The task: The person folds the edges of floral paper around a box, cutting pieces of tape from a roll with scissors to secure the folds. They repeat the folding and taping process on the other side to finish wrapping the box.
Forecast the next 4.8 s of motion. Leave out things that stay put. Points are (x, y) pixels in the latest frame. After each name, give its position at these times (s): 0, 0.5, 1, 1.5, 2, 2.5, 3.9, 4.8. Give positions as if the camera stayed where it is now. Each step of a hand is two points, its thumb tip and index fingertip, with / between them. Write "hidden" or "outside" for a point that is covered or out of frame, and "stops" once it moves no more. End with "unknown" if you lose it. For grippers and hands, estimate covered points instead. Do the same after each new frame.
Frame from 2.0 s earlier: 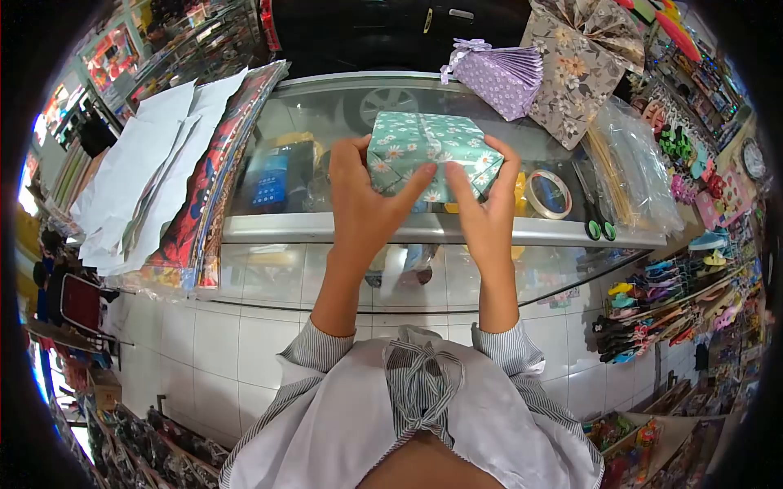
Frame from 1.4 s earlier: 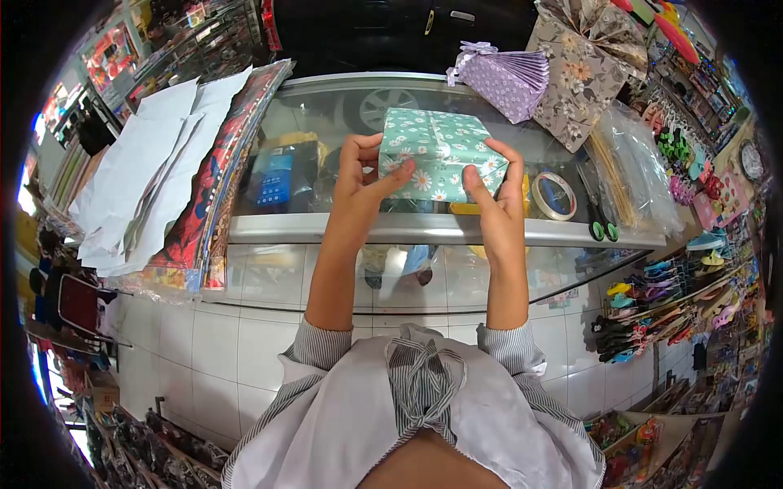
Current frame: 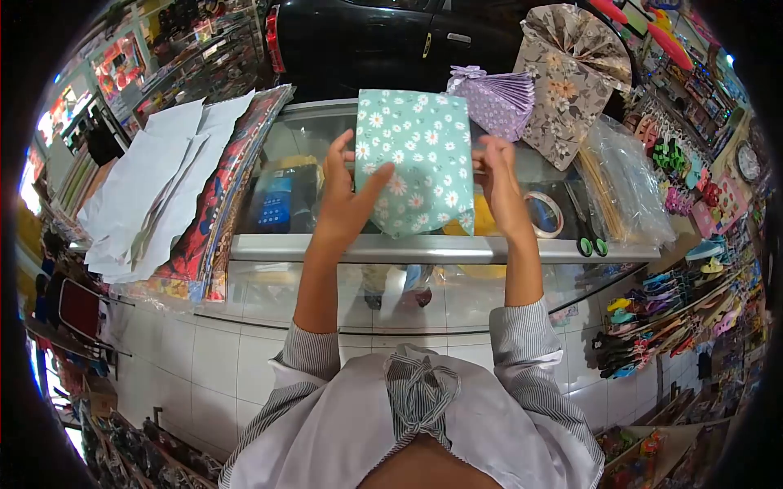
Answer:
box wrapped in green daisy paper: (415, 160) (417, 166) (418, 168) (429, 163) (437, 153) (431, 143) (427, 141) (424, 156)
left hand: (396, 171)/(352, 130) (393, 209)/(393, 176) (391, 205)/(390, 170) (374, 164)/(359, 147) (385, 150)/(377, 122) (399, 148)/(392, 114) (396, 117)/(381, 87) (456, 255)/(462, 239)
right hand: (487, 147)/(476, 135) (439, 203)/(443, 173) (444, 206)/(470, 179) (483, 161)/(498, 152) (486, 157)/(500, 129) (470, 151)/(473, 123) (460, 119)/(487, 103) (560, 242)/(550, 230)

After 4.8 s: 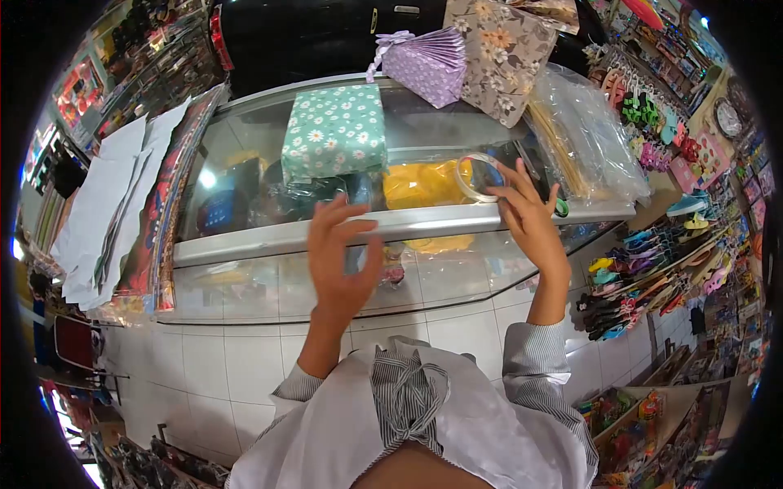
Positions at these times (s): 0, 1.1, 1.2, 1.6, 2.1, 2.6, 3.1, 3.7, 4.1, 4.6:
roll of tape: (481, 177) (449, 206) (452, 188) (480, 157) (469, 171) stops
scissors with green and black handles: (547, 189) (547, 189) (547, 189) (547, 189) (538, 184) (547, 201) (480, 262) (476, 250) (477, 246) (472, 261)
left hand: (371, 234)/(370, 217) (368, 264)/(363, 262) (367, 260)/(363, 261) (351, 271)/(347, 276) (408, 326)/(371, 315) (407, 327)/(381, 315) (364, 322)/(365, 304) (351, 319)/(351, 303) (363, 332)/(358, 308) (326, 358)/(331, 326)
right hand: (507, 206)/(493, 193) (476, 237)/(476, 220) (476, 220)/(477, 207) (485, 177)/(492, 170) (546, 200)/(560, 190) (560, 228)/(563, 219) (525, 285)/(468, 303) (508, 270)/(474, 285) (521, 262)/(463, 283) (533, 253)/(461, 303)

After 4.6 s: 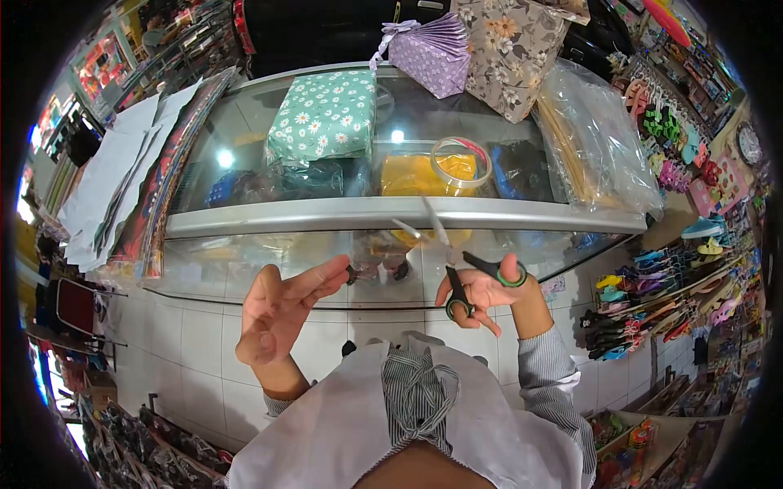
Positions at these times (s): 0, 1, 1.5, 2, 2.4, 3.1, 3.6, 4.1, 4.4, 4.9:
scissors with green and black handles: (451, 258) (526, 172) stops
strip of clear tape: hidden (266, 289) (262, 286) (296, 255) (275, 209) (302, 186) (320, 175) (335, 172) (379, 167) (392, 143)
left hand: (261, 335)/(279, 305) (230, 330)/(234, 272) (200, 313)/(214, 269) (221, 260)/(225, 253) (242, 170)/(241, 167) (273, 151)/(278, 143) (280, 149)/(286, 116) (291, 115)/(307, 97) (379, 147)/(392, 124) (367, 141)/(386, 134)
right hand: (517, 255)/(436, 302) (393, 276)/(369, 292) (338, 262)/(322, 272) (361, 257)/(360, 237) (317, 265)/(318, 239) (339, 235)/(346, 220) (372, 216)/(386, 203) (379, 212)/(393, 198) (390, 199)/(401, 187) (409, 152)/(418, 145)

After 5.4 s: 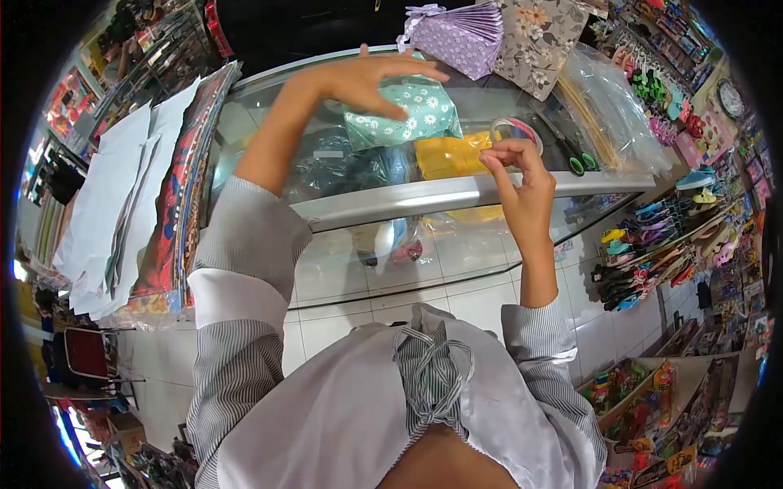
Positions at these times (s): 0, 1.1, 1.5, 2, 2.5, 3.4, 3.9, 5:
box wrapped in green daisy paper: (400, 104) (395, 102) (397, 99) (397, 100) (392, 99) (391, 101) (389, 102) (363, 92)
strip of clear tape: (467, 142) (465, 133) (471, 139) (473, 143) (467, 130) (461, 118) hidden hidden
left hand: (401, 116)/(437, 83) (442, 127)/(451, 116) (418, 128)/(468, 114) (401, 124)/(458, 116) (439, 123)/(473, 102) (435, 113)/(479, 88) (440, 126)/(464, 90) (375, 123)/(381, 92)
right hand: (489, 155)/(496, 150) (486, 135)/(495, 130) (489, 147)/(498, 140) (491, 156)/(499, 150) (489, 140)/(493, 131) (478, 120)/(477, 114) (475, 116)/(469, 105) (402, 84)/(399, 60)

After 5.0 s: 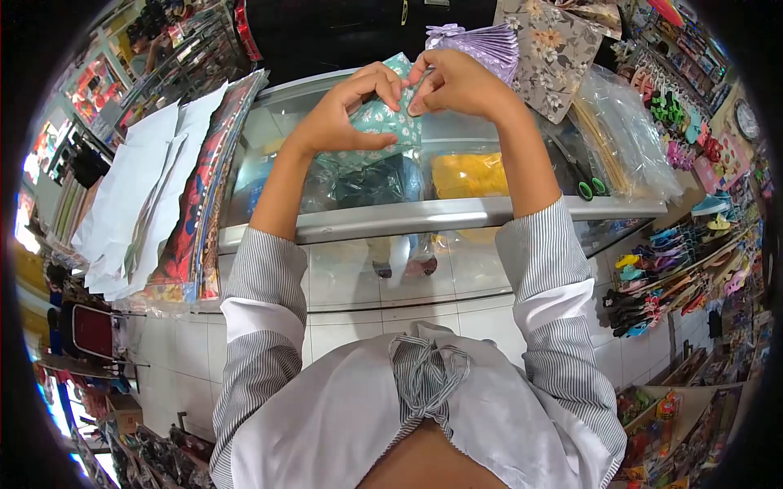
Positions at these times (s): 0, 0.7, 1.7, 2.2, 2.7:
box wrapped in green daisy paper: (378, 112) (364, 106) (384, 124) (400, 132) (401, 134)
left hand: (387, 143)/(393, 114) (370, 135)/(363, 103) (359, 153)/(345, 117) (390, 161)/(359, 129) (389, 161)/(363, 133)
right hand: (415, 106)/(413, 83) (424, 83)/(406, 64) (413, 154)/(425, 112) (408, 160)/(439, 119) (426, 156)/(437, 119)

